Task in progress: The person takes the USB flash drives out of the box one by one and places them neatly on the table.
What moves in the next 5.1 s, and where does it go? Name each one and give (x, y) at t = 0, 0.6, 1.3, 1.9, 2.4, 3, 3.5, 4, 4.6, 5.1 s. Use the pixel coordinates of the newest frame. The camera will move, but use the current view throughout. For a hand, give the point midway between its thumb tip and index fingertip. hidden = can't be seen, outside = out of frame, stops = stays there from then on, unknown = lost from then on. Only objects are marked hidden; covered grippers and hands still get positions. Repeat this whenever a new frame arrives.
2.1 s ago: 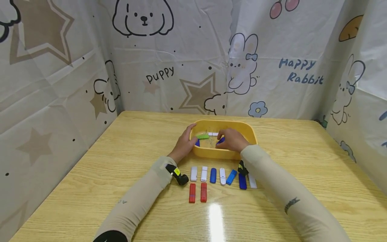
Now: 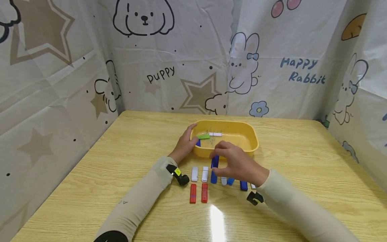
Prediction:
dark blue USB flash drive: (215, 162) (216, 176) (217, 188) (215, 195) stops
right hand: (207, 163) (209, 177) (209, 188) (207, 194) (206, 193) (207, 193) (208, 193) (210, 184) (221, 152) (225, 145)

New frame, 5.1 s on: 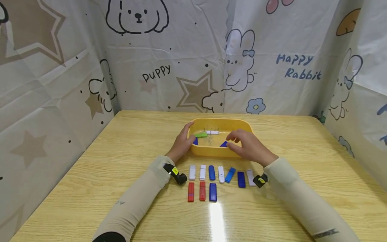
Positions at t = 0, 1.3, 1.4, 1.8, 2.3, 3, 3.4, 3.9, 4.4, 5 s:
dark blue USB flash drive: (224, 145) (224, 145) (224, 145) (226, 146) hidden hidden hidden (223, 145) (228, 140) (229, 135)

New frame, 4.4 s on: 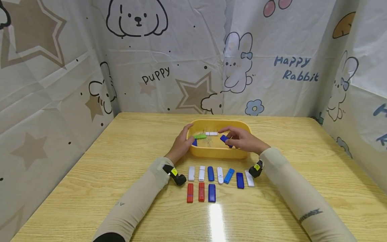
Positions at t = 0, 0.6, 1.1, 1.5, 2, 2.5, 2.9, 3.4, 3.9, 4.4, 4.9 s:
dark blue USB flash drive: (226, 141) (228, 136) (226, 136) (226, 136) (225, 137) (226, 137) (227, 136) (226, 143) (222, 164) (224, 181) (226, 187)
right hand: (217, 138) (220, 136) (220, 136) (219, 136) (219, 137) (219, 138) (221, 137) (219, 145) (216, 163) (218, 181) (219, 187)

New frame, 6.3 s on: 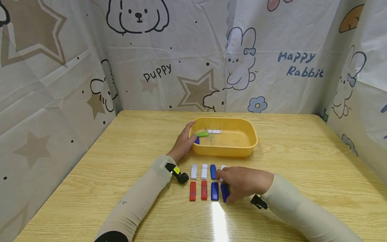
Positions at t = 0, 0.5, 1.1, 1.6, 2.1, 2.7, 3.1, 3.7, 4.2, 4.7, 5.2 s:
right hand: (216, 189) (216, 189) (218, 188) (213, 168) (205, 146) (196, 137) stops

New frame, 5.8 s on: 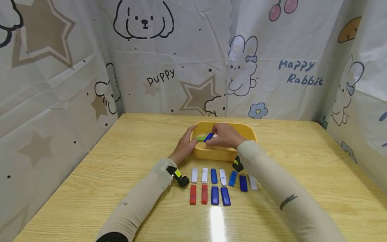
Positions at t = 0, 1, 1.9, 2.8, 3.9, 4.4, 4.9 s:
dark blue USB flash drive: (209, 138) (229, 166) (237, 192) (236, 198) stops
right hand: (205, 139) (225, 166) (233, 189) (231, 194) (232, 195) (232, 195) (234, 191)

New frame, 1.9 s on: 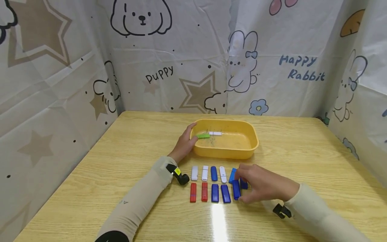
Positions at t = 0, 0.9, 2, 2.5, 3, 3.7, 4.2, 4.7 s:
right hand: (232, 188) (231, 192) (232, 193) (232, 193) (233, 189) (219, 148) (206, 136) (201, 137)

